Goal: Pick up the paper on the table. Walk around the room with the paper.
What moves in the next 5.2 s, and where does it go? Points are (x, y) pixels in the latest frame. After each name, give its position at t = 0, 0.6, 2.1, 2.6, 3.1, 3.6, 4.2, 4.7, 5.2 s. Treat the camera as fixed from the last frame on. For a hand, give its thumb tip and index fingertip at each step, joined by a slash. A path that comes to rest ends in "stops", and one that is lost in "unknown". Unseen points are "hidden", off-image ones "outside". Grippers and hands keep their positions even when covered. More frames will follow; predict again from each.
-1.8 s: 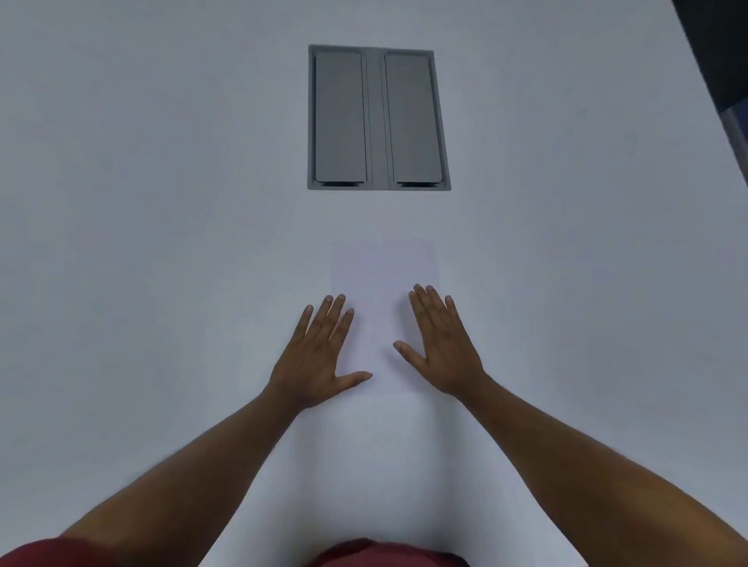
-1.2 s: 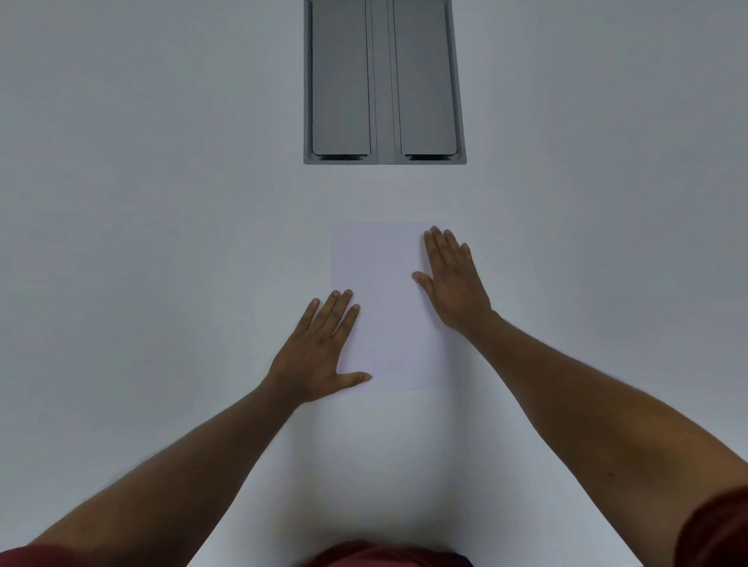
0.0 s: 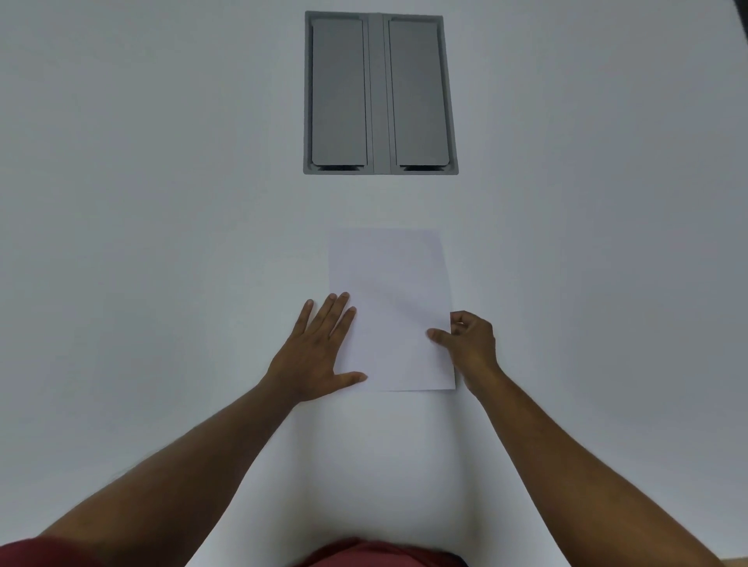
white sheet of paper: (389, 309) (382, 325) outside outside outside outside outside outside outside
left hand: (365, 368)/(349, 304) (292, 293)/(323, 314) outside outside outside outside outside outside outside
right hand: (424, 335)/(438, 329) (432, 357)/(440, 336) outside outside outside outside outside outside outside

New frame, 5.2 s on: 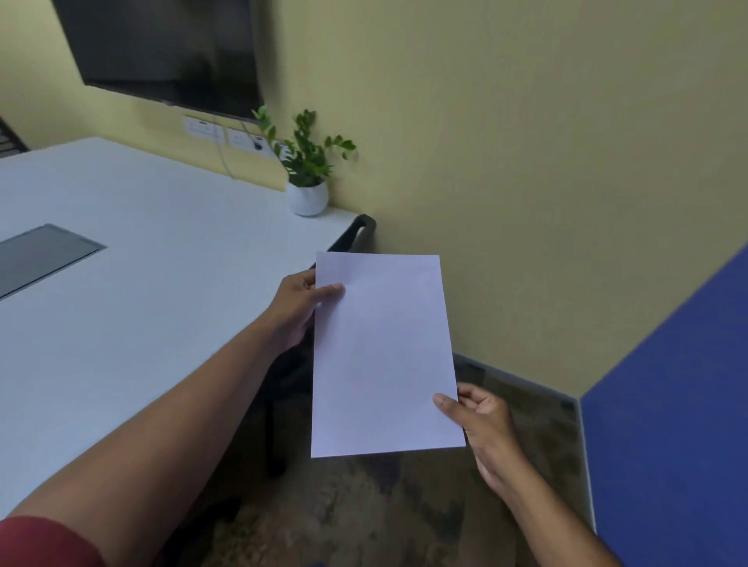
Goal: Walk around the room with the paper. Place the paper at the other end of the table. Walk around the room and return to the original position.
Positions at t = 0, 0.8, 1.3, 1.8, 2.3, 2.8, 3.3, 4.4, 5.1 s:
white sheet of paper: (383, 352) (319, 220) (250, 231) (239, 279) (245, 301) (247, 309) (246, 306) stops
left hand: (341, 292)/(346, 283) (278, 168)/(278, 164) (218, 182)/(212, 189) (217, 260)/(211, 262) (224, 293)/(217, 291) (222, 301)/(207, 300) (255, 302)/(233, 303) (250, 295)/(224, 292) (237, 249)/(209, 243)
right hand: (436, 400)/(441, 393) (360, 215)/(361, 211) (302, 208)/(299, 209) (281, 248)/(280, 249) (282, 273)/(288, 268) (284, 278)/(285, 270) (293, 277)/(279, 273) (284, 271)/(269, 266) (258, 223)/(246, 217)

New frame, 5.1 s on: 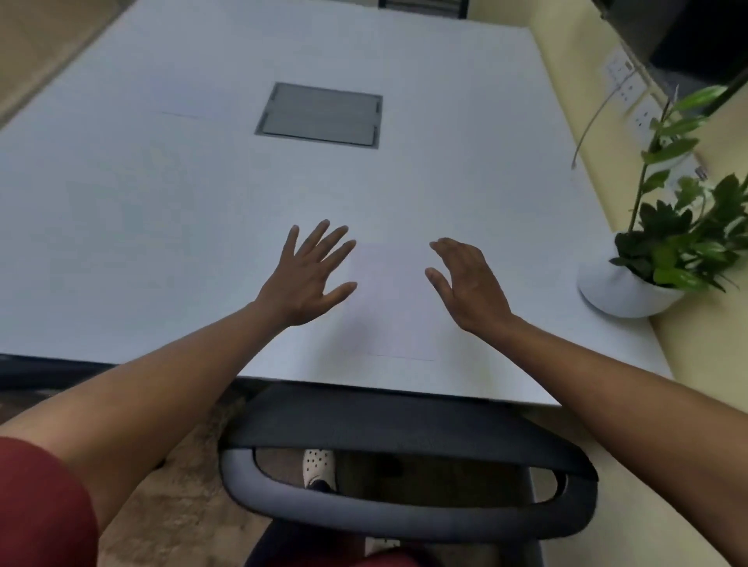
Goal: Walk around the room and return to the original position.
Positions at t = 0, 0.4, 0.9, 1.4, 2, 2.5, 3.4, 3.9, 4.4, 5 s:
left hand: (353, 282)/(349, 240) (224, 257)/(177, 189) unknown
right hand: (431, 272)/(435, 248) (331, 233)/(336, 187) outside unknown

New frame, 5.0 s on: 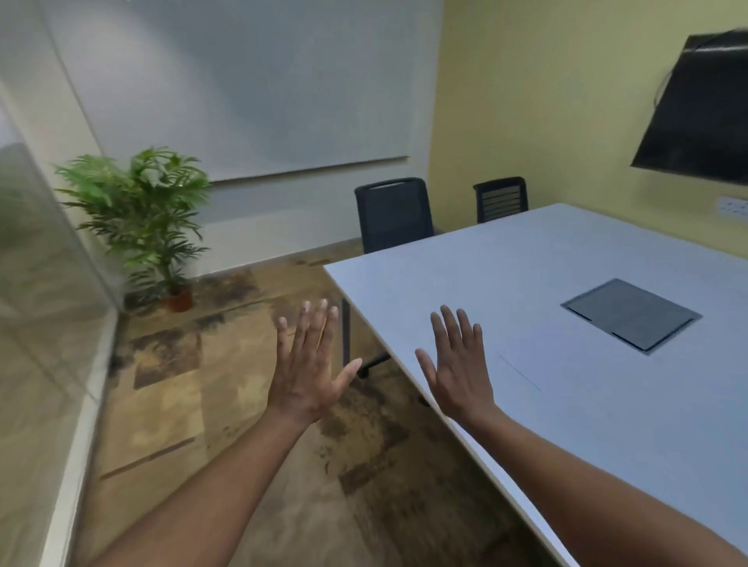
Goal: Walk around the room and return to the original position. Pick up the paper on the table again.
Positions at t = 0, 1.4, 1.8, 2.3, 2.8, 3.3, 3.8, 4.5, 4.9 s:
left hand: (355, 361)/(329, 311) (521, 316)/(528, 288) (526, 336)/(539, 316) (520, 345)/(537, 337) (517, 356)/(535, 349) (517, 355)/(536, 347) (517, 355)/(536, 347) (518, 355)/(536, 349) (532, 324)/(532, 321)
right hand: (420, 347)/(434, 317) (555, 328)/(580, 322) (557, 348)/(578, 346) (566, 341)/(585, 356) (582, 360)/(602, 359) (582, 358)/(605, 355) (582, 358)/(607, 359) (564, 364)/(577, 373) (563, 367)/(571, 370)

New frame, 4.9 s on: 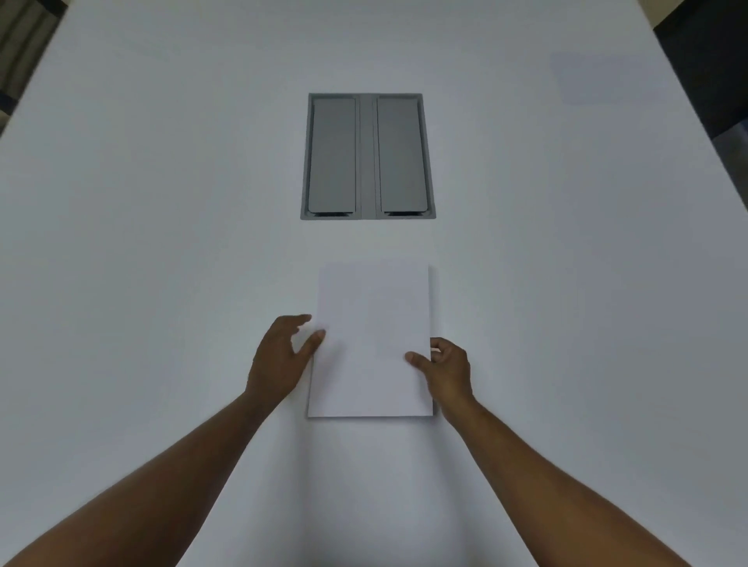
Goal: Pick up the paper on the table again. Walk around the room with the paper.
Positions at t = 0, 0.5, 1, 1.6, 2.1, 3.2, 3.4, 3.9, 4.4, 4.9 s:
white sheet of paper: (373, 338) (376, 336) (396, 341) (391, 403) (460, 487) outside outside outside outside outside
left hand: (321, 333)/(309, 316) (317, 402)/(308, 372) (309, 358)/(310, 363) (335, 336)/(331, 345) (440, 400)/(429, 402) outside outside outside outside outside
right hand: (405, 357)/(416, 352) (416, 355)/(434, 357) (440, 356)/(450, 347) (454, 451)/(454, 467) outside outside outside outside outside outside

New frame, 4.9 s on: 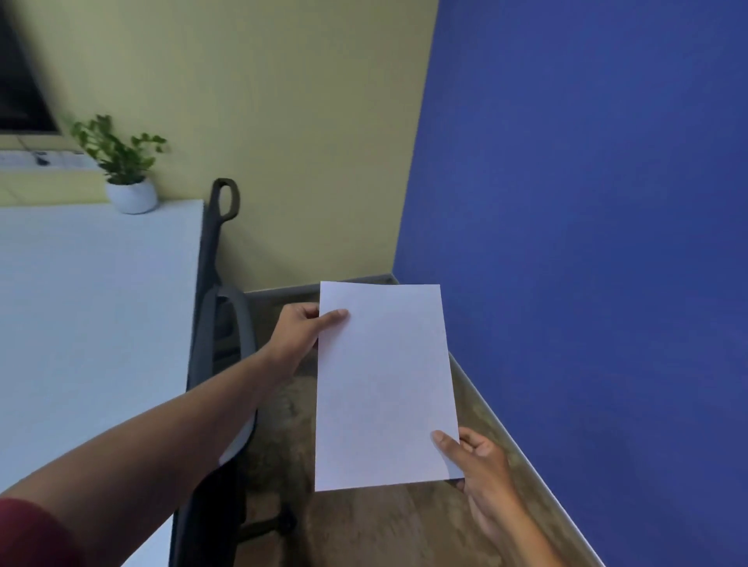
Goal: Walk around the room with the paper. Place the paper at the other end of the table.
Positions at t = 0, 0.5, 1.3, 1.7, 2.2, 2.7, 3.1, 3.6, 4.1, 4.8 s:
white sheet of paper: (385, 382) (291, 269) (111, 294) (45, 358) (59, 440) (69, 475) (70, 480) (69, 476) (54, 487) (54, 487)
left hand: (347, 313)/(342, 324) (244, 232)/(243, 243) (30, 295)/(24, 307) (5, 402)/outside (37, 498)/outside (53, 531)/(9, 553) (52, 535)/outside (120, 494)/(56, 531) (124, 504)/(37, 543) (118, 504)/(28, 543)
right hand: (434, 437)/(433, 437) (334, 289)/(338, 294) (183, 269)/(178, 270) (120, 318)/(116, 320) (116, 387)/(118, 376) (136, 414)/(135, 402) (136, 420)/(127, 410) (137, 417)/(107, 430) (133, 427)/(96, 440) (127, 427)/(89, 438)

